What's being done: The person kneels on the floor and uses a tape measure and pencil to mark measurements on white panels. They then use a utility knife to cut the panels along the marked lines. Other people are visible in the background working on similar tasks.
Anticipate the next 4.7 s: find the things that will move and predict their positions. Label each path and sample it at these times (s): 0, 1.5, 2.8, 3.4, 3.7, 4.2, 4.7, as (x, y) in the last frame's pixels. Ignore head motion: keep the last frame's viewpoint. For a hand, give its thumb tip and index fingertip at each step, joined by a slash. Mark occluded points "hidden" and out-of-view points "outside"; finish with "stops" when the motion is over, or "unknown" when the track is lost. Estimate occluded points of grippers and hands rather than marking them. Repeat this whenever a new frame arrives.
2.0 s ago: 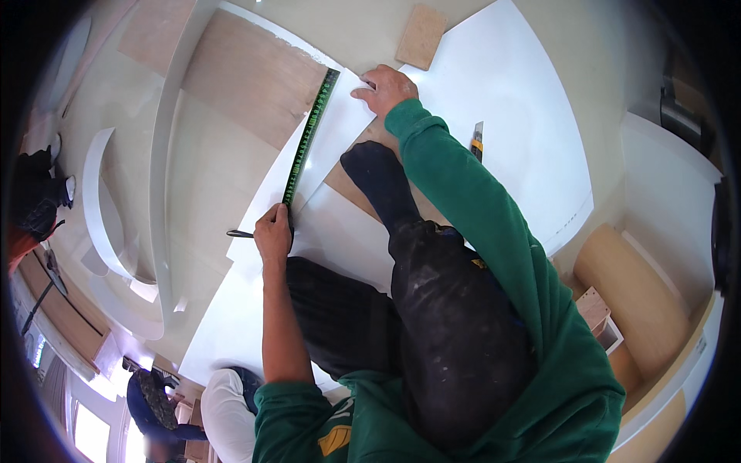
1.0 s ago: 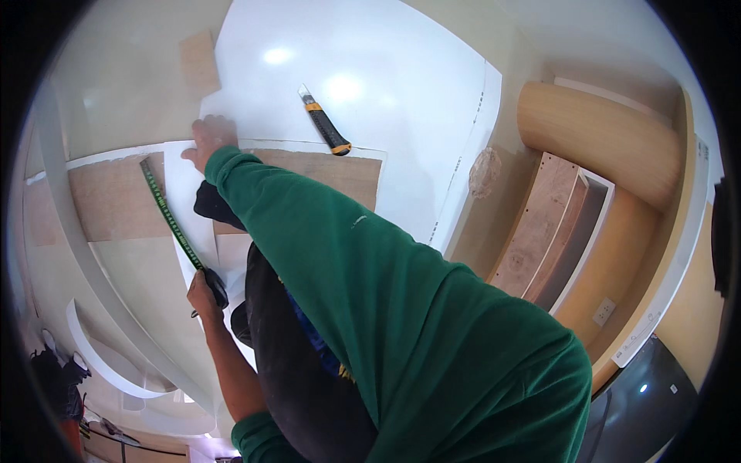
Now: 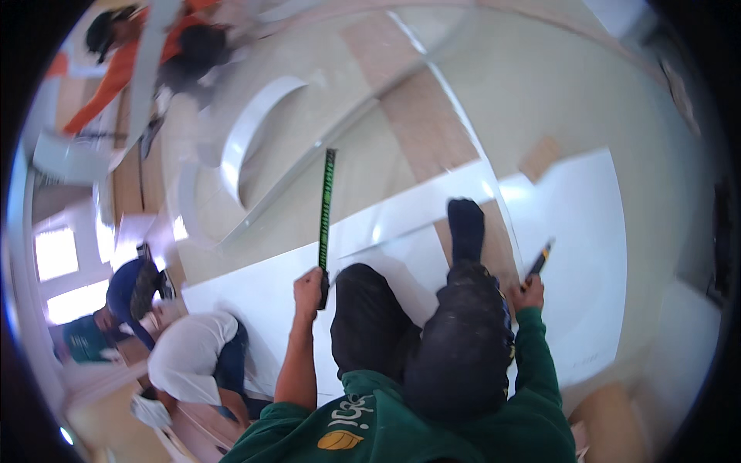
black tape measure with green blade: (324, 229) (356, 236) (358, 238) (411, 221) (449, 208) (440, 200) (430, 203)
black and yellow utility knife: (538, 265) hidden hidden (530, 287) (530, 287) (530, 287) hidden
yellow pencil: hidden hidden hidden (506, 166) (519, 175) (518, 163) (483, 178)
left hand: (318, 269)/(324, 282) (336, 276)/(336, 276) (337, 277)/(337, 276) (367, 243)/(368, 243) (408, 222)/(405, 226) (402, 212)/(400, 217) (406, 211)/(402, 215)
right hand: (512, 286)/(528, 278) (231, 98)/(232, 84) (230, 118)/(240, 118) (491, 180)/(493, 180) (507, 186)/(506, 191) (509, 173)/(513, 178) (456, 180)/(457, 186)

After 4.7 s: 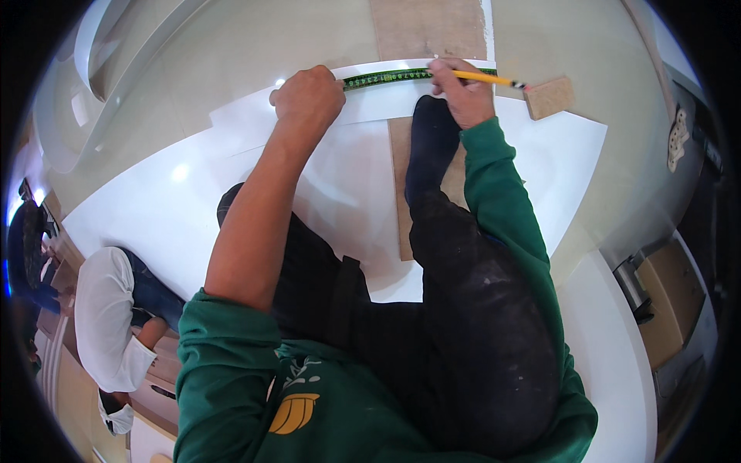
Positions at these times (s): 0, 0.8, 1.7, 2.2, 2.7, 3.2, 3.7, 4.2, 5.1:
yellow pencil: (480, 78) (425, 64) (419, 67) stops
right hand: (439, 64)/(431, 70) (390, 67)/(398, 65) (387, 68)/(393, 67) (391, 66)/(395, 65) (391, 65)/(395, 64) (390, 66)/(397, 65) (390, 67)/(395, 65) stops

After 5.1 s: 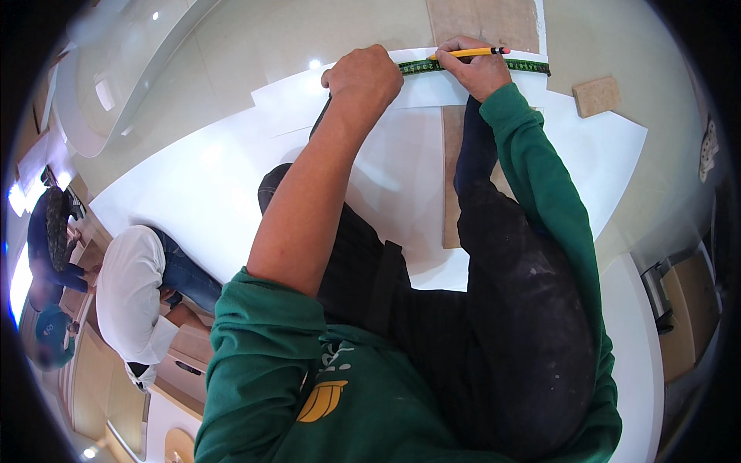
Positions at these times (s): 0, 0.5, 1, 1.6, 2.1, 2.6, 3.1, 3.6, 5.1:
black tape measure with green blade: (418, 66) (418, 66) (417, 67) (443, 63) (443, 64) (446, 91) (441, 92) (423, 94) (423, 95)
yellow pencil: (469, 53) (468, 53) (467, 53) (574, 87) (555, 86) (550, 110) (546, 109) (478, 96) (472, 93)
left hand: (390, 70)/(371, 74) (385, 72)/(372, 73) (378, 75)/(374, 73) (385, 67)/(370, 71) (378, 73)/(372, 73) (394, 90)/(383, 94) (389, 96)/(380, 101) (388, 97)/(378, 100) (388, 100)/(383, 97)
right hand: (437, 55)/(441, 52) (436, 54)/(443, 53) (436, 54)/(442, 52) (558, 64)/(563, 58) (539, 66)/(549, 61) (537, 89)/(547, 86) (533, 89)/(542, 84) (454, 87)/(452, 83) (446, 89)/(449, 87)

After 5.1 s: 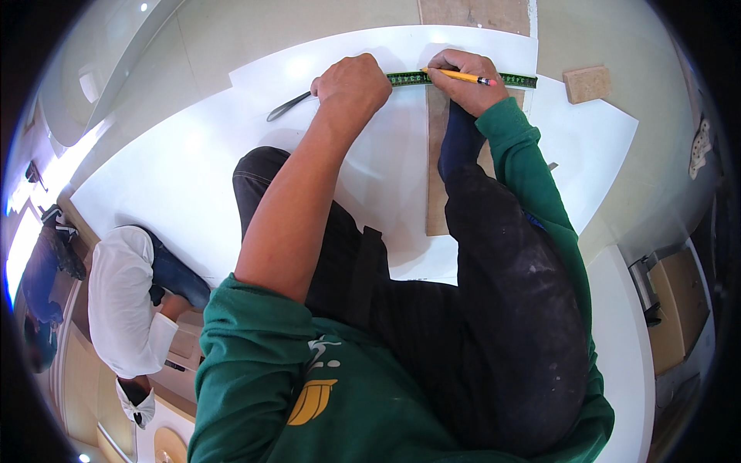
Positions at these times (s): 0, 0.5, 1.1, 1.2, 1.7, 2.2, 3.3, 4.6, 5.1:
black tape measure with green blade: (409, 79) (408, 79) (408, 79) (408, 79) (406, 78) (406, 78) (406, 78) (421, 51) (415, 45)
yellow pencil: (460, 76) (459, 76) (459, 76) (460, 76) (456, 76) (455, 74) (455, 74) (488, 63) (475, 59)
left hand: (371, 83)/(366, 80) (375, 79)/(360, 83) (376, 78)/(362, 83) (376, 77)/(361, 82) (372, 84)/(366, 80) (377, 77)/(362, 82) (377, 79)/(361, 81) (367, 49)/(361, 55) (362, 49)/(358, 53)
right hand: (432, 72)/(436, 70) (431, 74)/(436, 72) (432, 73)/(436, 70) (432, 71)/(436, 69) (428, 73)/(431, 71) (425, 71)/(430, 70) (425, 71)/(429, 68) (466, 37)/(469, 25) (445, 43)/(445, 35)

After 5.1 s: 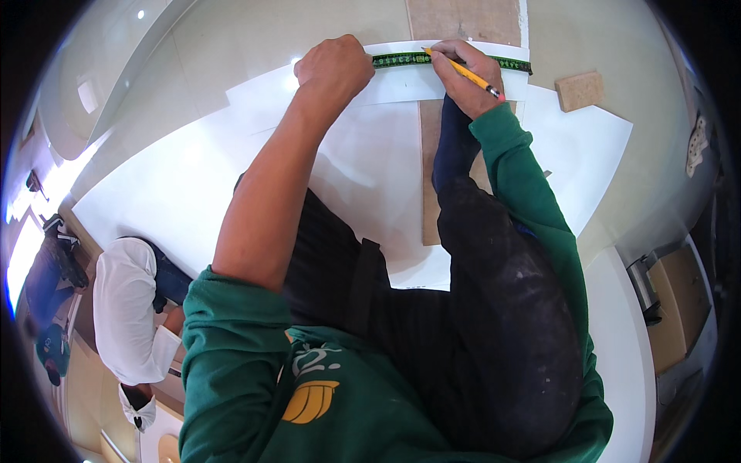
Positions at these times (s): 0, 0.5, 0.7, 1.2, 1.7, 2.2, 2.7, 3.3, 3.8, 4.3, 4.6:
black tape measure with green blade: (405, 59) (398, 61) (397, 63) (397, 63) (398, 63) (398, 66) (397, 68) (396, 68) (441, 79) (503, 84) (495, 177)
yellow pencil: (464, 72) (453, 59) (448, 60) (450, 60) (450, 58) (450, 59) (447, 62) (447, 62) (580, 168) (509, 146) (566, 341)
left hand: (354, 65)/(350, 68) (359, 62)/(349, 68) (358, 64)/(348, 71) (357, 69)/(352, 65) (360, 69)/(353, 65) (360, 72)/(354, 68) (358, 72)/(354, 69) (361, 69)/(350, 75) (371, 85)/(359, 94) (487, 99)/(487, 105) (516, 150)/(517, 163)
right hand: (434, 57)/(435, 48) (417, 54)/(418, 49) (413, 55)/(416, 50) (414, 55)/(417, 51) (415, 56)/(417, 53) (414, 56)/(417, 52) (413, 57)/(417, 52) (414, 57)/(417, 54) (576, 119)/(561, 107) (468, 145)/(510, 98) (576, 338)/(595, 315)

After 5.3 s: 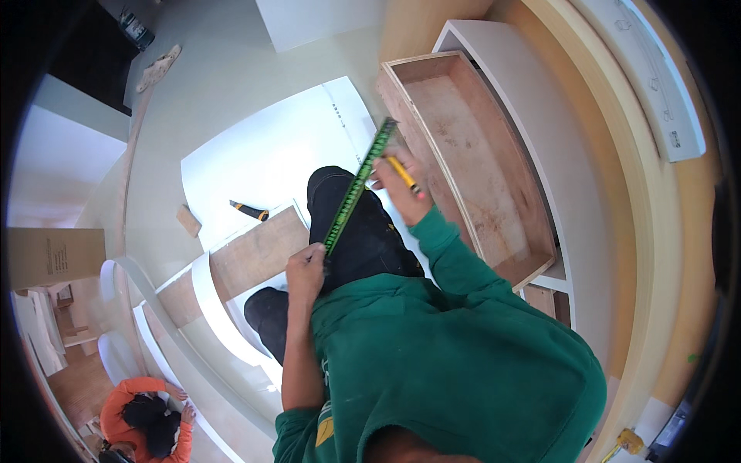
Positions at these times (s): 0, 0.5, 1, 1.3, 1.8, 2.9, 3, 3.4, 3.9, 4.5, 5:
black tape measure with green blade: (347, 206) (394, 127) (407, 96) (404, 86) (402, 81) (403, 83) (403, 83) (408, 83) (292, 264) (290, 305) (287, 324)
yellow pencil: (402, 174) (457, 115) (459, 98) (462, 96) (462, 94) (460, 93) (460, 94) (467, 92) (320, 249) (299, 297) (293, 317)
left hand: (322, 247)/(322, 246) (347, 149)/(345, 154) (371, 113)/(365, 119) (361, 87)/(354, 95) (362, 82)/(357, 86) (365, 86)/(358, 90) (365, 86)/(358, 91) (378, 84)/(364, 86) (281, 269)/(268, 272) (271, 300)/(273, 292) (266, 321)/(275, 313)
right hand: (376, 158)/(372, 156) (430, 94)/(425, 101) (438, 80)/(437, 86) (441, 77)/(440, 81) (441, 74)/(441, 79) (441, 73)/(440, 76) (441, 73)/(439, 76) (447, 70)/(442, 74) (306, 266)/(306, 262) (302, 325)/(280, 292) (296, 341)/(281, 311)

